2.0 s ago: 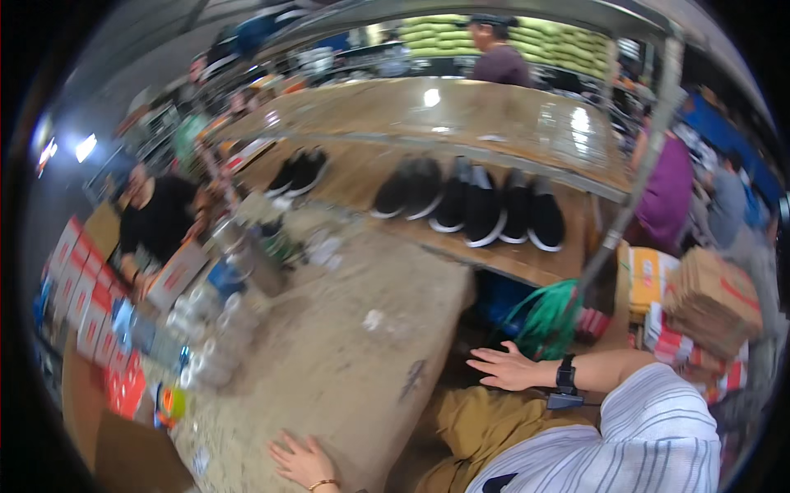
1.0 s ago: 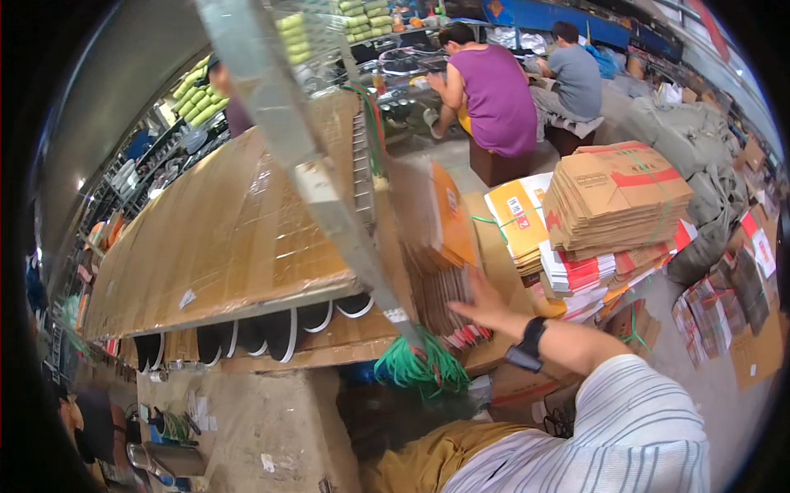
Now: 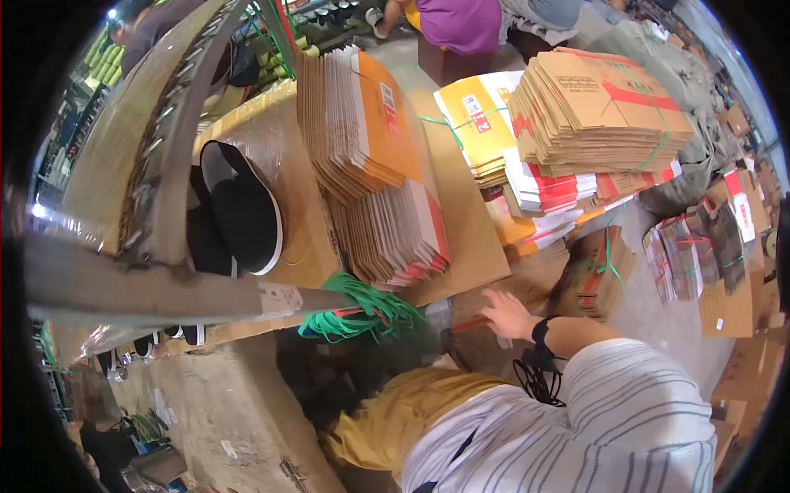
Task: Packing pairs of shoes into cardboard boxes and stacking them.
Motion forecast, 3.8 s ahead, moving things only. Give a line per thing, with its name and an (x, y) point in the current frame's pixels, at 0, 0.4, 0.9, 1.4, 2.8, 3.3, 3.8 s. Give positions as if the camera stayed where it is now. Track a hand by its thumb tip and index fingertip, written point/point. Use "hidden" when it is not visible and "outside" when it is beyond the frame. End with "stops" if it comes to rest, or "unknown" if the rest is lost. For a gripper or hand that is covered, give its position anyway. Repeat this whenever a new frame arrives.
stack of flat brown box blanks: (494, 308) (509, 292) (504, 296) (492, 335) (245, 442) (289, 485) (292, 483)
left hand: (237, 487)/(212, 484) (213, 490)/(187, 480) outside outside outside outside outside
right hand: (488, 321)/(484, 309) (509, 305)/(504, 294) (511, 306)/(504, 291) (510, 309)/(513, 308) (228, 471)/(184, 429) (250, 460)/(239, 451) (259, 466)/(247, 455)

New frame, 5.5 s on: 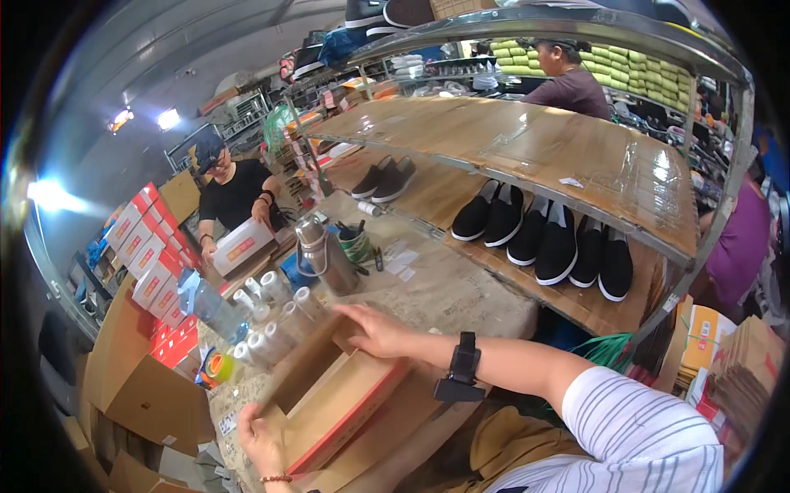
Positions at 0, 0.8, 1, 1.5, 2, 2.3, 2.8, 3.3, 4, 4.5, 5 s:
brown shoebox with red stripe: (331, 397) (347, 369) (341, 369) (339, 380) (327, 402) (286, 439) (286, 439) (312, 407) (303, 400) (336, 410) (330, 423)
black slip-on shoe: (474, 213) (474, 213) (477, 215) (449, 236) (448, 354) (377, 377) (335, 429) (332, 437) (332, 437) hidden hidden
black slip-on shoe: (504, 217) (504, 217) (504, 223) (482, 260) (488, 299) (461, 332) (307, 407) (313, 407) (313, 407) hidden hidden
left hand: (278, 417)/(250, 398) (322, 419)/(299, 398) (324, 420)/(301, 398) (324, 424)/(299, 398) (348, 432)/(340, 423) (403, 414)/(356, 389) (356, 437)/(358, 428) (326, 422)/(265, 398) (286, 417)/(238, 405) (328, 455)/(296, 406) (368, 460)/(334, 418)
right hand: (354, 326)/(342, 299) (426, 292)/(427, 285) (478, 211)/(484, 200) (462, 218)/(458, 229) (506, 314)/(479, 320) (482, 341)/(452, 343) (353, 372)/(348, 365) (385, 328)/(385, 316) (379, 349)/(372, 322) (402, 384)/(347, 357) (404, 368)/(385, 323)

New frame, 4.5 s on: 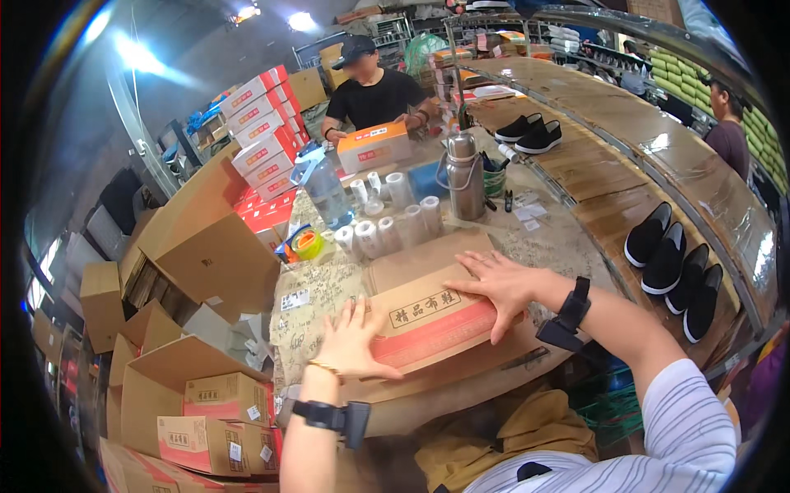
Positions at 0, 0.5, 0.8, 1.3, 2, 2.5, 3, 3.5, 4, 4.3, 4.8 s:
brown shoebox with red stripe: (438, 318) (423, 330) (363, 350) (165, 375) (197, 389) (193, 393) (199, 390) (212, 388) stops
brown shoebox with red stripe: hidden hidden hidden (434, 323) (434, 323) (434, 323) (434, 323) (434, 323) (428, 324) (408, 328) (423, 283)
left hand: (388, 365)/(379, 306) (425, 384)/(418, 329) (402, 394)/(325, 384) (167, 385)/(162, 392) (189, 381)/(178, 378) (193, 363)/(163, 370) (199, 358)/(171, 369) (264, 347)/(231, 328) (347, 383)/(319, 367) (319, 387)/(286, 353) (323, 308)/(341, 291)
right hand: (492, 321)/(455, 275) (504, 306)/(501, 258) (477, 319)/(455, 295) (425, 340)/(413, 316) (424, 344)/(416, 327) (422, 347)/(417, 331) (418, 348)/(413, 333) (431, 330)/(432, 314) (505, 354)/(514, 309) (519, 341)/(522, 289) (507, 310)/(524, 239)

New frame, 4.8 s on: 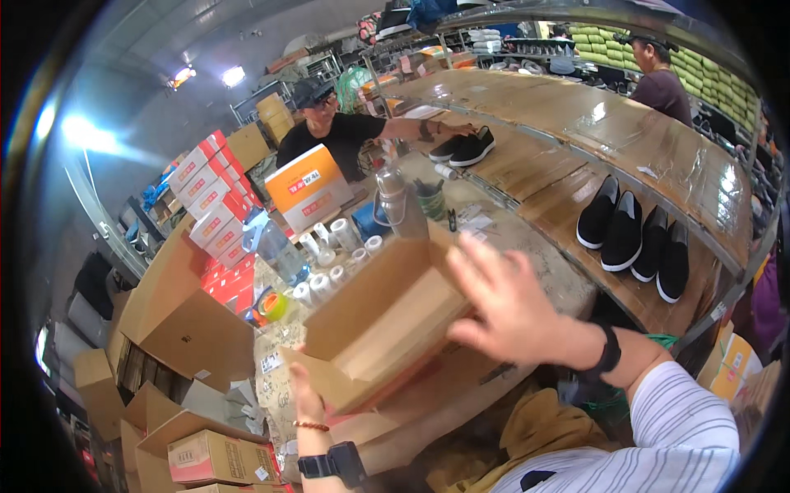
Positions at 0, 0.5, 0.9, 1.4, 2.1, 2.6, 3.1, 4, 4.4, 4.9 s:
brown shoebox with red stripe: (383, 320) (403, 319) (415, 335) (409, 338) (428, 361) (391, 326) (383, 330) (408, 345) (397, 351) (397, 356)
black slip-on shoe: (597, 213) (597, 213) (597, 213) (597, 213) (590, 225) (531, 304) (430, 322) hidden hidden hidden
black slip-on shoe: (622, 233) (622, 233) (622, 233) (622, 233) (618, 258) (574, 254) (523, 288) hidden hidden hidden
left hand: (296, 362)/(312, 342) (369, 357)/(328, 330) (364, 357)/(336, 330) (365, 363)/(344, 335) (402, 376)/(380, 352) (432, 387)/(419, 367) (402, 368)/(397, 345) (339, 385)/(343, 379) (405, 389)/(373, 335) (418, 394)/(387, 343)
right hand: (457, 335)/(459, 262) (427, 323)/(417, 297) (447, 298)/(433, 254) (477, 266)/(469, 255) (594, 203)/(603, 207) (567, 277)/(549, 266) (497, 290)/(482, 289) (457, 271)/(450, 247) (465, 330)/(415, 303) (457, 343)/(434, 308)

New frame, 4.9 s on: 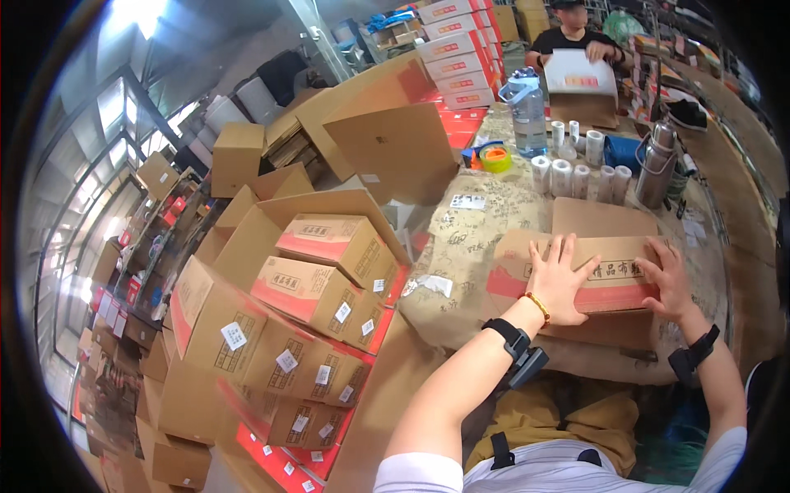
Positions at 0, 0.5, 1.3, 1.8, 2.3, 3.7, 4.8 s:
brown shoebox with red stripe: (595, 274) (594, 290) (204, 402) (241, 400) stops
brown shoebox with red stripe: hidden hidden (578, 279) (578, 279) (586, 279) (596, 257) (618, 269)
left hand: (583, 317)/(596, 257) (546, 335)/(542, 305) (194, 427)/(207, 404) (316, 427)/(282, 410) (494, 312)/(482, 284) (562, 257)/(532, 198) (578, 268)/(579, 241)
right hand: (640, 302)/(643, 260) (677, 289)/(661, 261) (448, 421)/(437, 414) (515, 384)/(510, 377) (618, 349)/(644, 318) (693, 223)/(693, 207) unknown

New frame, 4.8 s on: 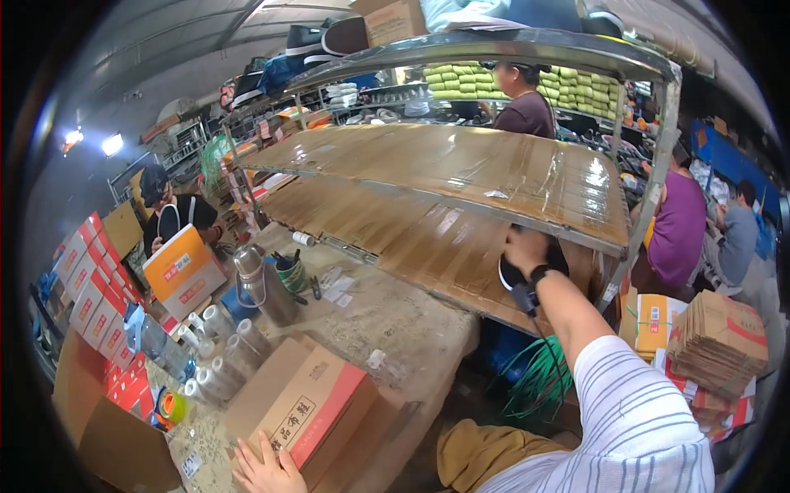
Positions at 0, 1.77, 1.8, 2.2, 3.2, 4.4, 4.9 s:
brown shoebox with red stripe: (309, 409) (274, 432) (274, 432) (261, 426) (284, 438) (302, 464) hidden
black slip-on shoe: (515, 265) (322, 414) (329, 420) (311, 438) hidden hidden hidden
black slip-on shoe: (552, 261) (380, 353) (371, 343) (280, 425) hidden hidden hidden
left hand: (282, 452)/(260, 433) (302, 454)/(289, 437) (309, 457)/(300, 441) (268, 468)/(267, 467) (310, 472)/(263, 424) outside unknown
right hand: (496, 251)/(506, 242) (395, 383)/(359, 392) (387, 380)/(350, 387) (311, 356)/(295, 347) (354, 400)/(294, 380) (357, 411)/(320, 386) (303, 475)/(270, 452)

